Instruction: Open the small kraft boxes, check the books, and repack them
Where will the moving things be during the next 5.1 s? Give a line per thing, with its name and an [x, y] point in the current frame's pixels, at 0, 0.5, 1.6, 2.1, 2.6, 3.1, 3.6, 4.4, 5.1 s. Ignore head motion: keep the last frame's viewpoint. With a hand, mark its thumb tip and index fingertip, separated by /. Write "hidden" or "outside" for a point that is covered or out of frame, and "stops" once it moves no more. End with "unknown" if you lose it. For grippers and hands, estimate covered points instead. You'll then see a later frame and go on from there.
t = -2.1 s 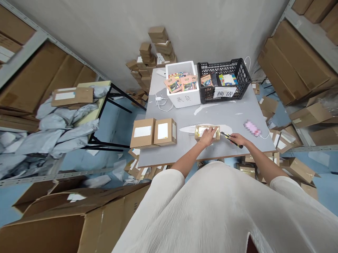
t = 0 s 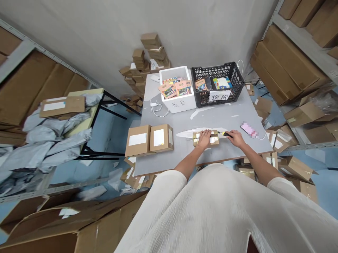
small taped kraft box: [206, 138] [206, 139] [209, 133] [211, 138] [210, 130] stops
black and yellow utility knife: [226, 134] [225, 133] [222, 134] [225, 130] [222, 126] [210, 127] [206, 127] stops
left hand: [207, 139]/[211, 131] [207, 145]/[205, 134] [203, 144]/[198, 134] [201, 137]/[196, 133] [203, 143]/[205, 134] stops
right hand: [228, 136]/[225, 132] [225, 136]/[224, 134] [220, 135]/[221, 135] [224, 130]/[224, 130] [224, 127]/[222, 128] [212, 128]/[211, 127] [209, 127]/[209, 127] stops

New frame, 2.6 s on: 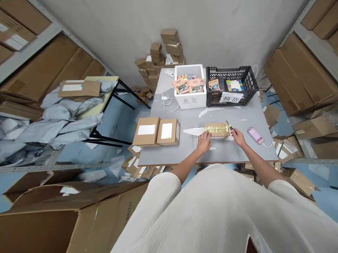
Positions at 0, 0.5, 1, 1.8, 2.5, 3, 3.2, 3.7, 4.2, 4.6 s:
black and yellow utility knife: [230, 128] [217, 128] [214, 127] [212, 127] [212, 127] [215, 128] [224, 126] [239, 125] [243, 124] [235, 129]
left hand: [209, 142]/[212, 134] [210, 143]/[214, 134] [210, 143]/[213, 134] [210, 143]/[213, 135] [211, 143]/[213, 135] [211, 142]/[213, 134] [211, 141]/[213, 133] [213, 137]/[213, 131] [219, 134]/[220, 128] [219, 137]/[220, 131]
right hand: [232, 129]/[230, 130] [220, 129]/[218, 128] [217, 128]/[216, 128] [217, 128]/[217, 129] [217, 129]/[217, 129] [221, 128]/[220, 128] [228, 127]/[226, 128] [242, 126]/[240, 126] [247, 125]/[244, 125] [238, 130]/[236, 129]

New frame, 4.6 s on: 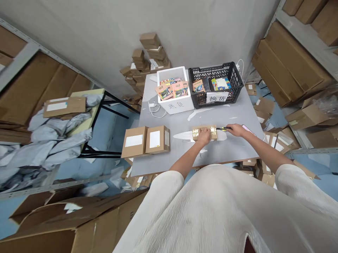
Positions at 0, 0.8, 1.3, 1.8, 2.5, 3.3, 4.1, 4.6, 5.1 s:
black and yellow utility knife: [225, 129] [222, 134] [223, 141] [224, 135] [223, 137] [227, 131] [212, 132] [219, 134] [219, 138]
left hand: [209, 139]/[210, 132] [209, 142]/[210, 135] [209, 142]/[210, 134] [207, 134]/[210, 127] [209, 133]/[211, 128] [208, 137]/[210, 129] [201, 140]/[202, 136] [213, 138]/[207, 128] [206, 143]/[211, 132]
right hand: [228, 130]/[226, 129] [223, 135]/[225, 137] [223, 142]/[227, 144] [226, 136]/[224, 136] [224, 139]/[222, 134] [228, 134]/[227, 130] [213, 135]/[213, 133] [217, 137]/[219, 136] [215, 136]/[217, 136]

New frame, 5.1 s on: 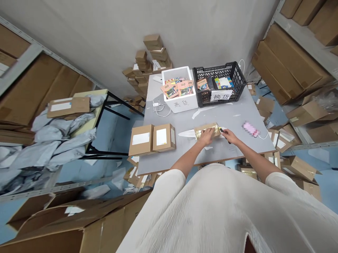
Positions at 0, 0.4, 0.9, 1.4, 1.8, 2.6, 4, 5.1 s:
black and yellow utility knife: [224, 134] [222, 131] [223, 130] [224, 133] [226, 135] [228, 131] [232, 132] [237, 132]
left hand: [211, 139]/[216, 129] [214, 140]/[213, 134] [213, 140]/[215, 134] [213, 140]/[213, 134] [213, 140]/[214, 134] [211, 132]/[213, 126] [209, 132]/[211, 127] [200, 140]/[195, 132]
right hand: [220, 132]/[222, 133] [222, 132]/[223, 135] [226, 131]/[225, 132] [225, 133]/[227, 136] [228, 136]/[231, 138] [229, 132]/[229, 132] [232, 135]/[233, 132] [234, 135]/[236, 134]

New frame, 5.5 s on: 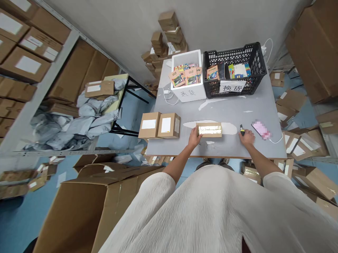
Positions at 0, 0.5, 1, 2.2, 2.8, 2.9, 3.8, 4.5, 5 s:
left hand: [202, 133]/[197, 125] [203, 132]/[197, 122] [203, 133]/[204, 126] [199, 139]/[196, 130] [203, 141]/[205, 122] stops
right hand: [239, 133]/[243, 131] [222, 127]/[222, 121] [220, 124]/[219, 120] [216, 129]/[219, 123] [218, 129]/[220, 121] [222, 129]/[223, 119] [213, 131]/[210, 130] [211, 137]/[208, 138] [209, 136]/[207, 137]

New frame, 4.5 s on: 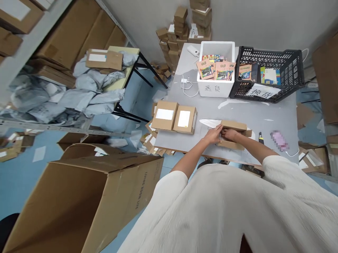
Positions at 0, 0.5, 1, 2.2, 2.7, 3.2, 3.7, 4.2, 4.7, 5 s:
small taped kraft box: [232, 135] [233, 134] [233, 136] [229, 133] [231, 133] [231, 132] [226, 116] [215, 112] stops
small book in translucent white sleeve: [228, 136] [228, 136] [240, 132] [256, 126] stops
left hand: [221, 142]/[224, 125] [221, 142]/[225, 125] [222, 141]/[225, 125] [218, 140]/[221, 124] [219, 140]/[222, 128] [221, 139]/[224, 140] [214, 125]/[219, 123] [206, 119]/[209, 119] [218, 121]/[222, 119] [231, 124]/[236, 123]
right hand: [227, 139]/[224, 139] [227, 138]/[224, 138] [246, 130]/[245, 129] [257, 133]/[258, 134] [253, 135]/[252, 134] [244, 138]/[243, 136] [239, 123]/[237, 120] [228, 116]/[227, 112] [235, 122]/[233, 117] [249, 130]/[246, 127]

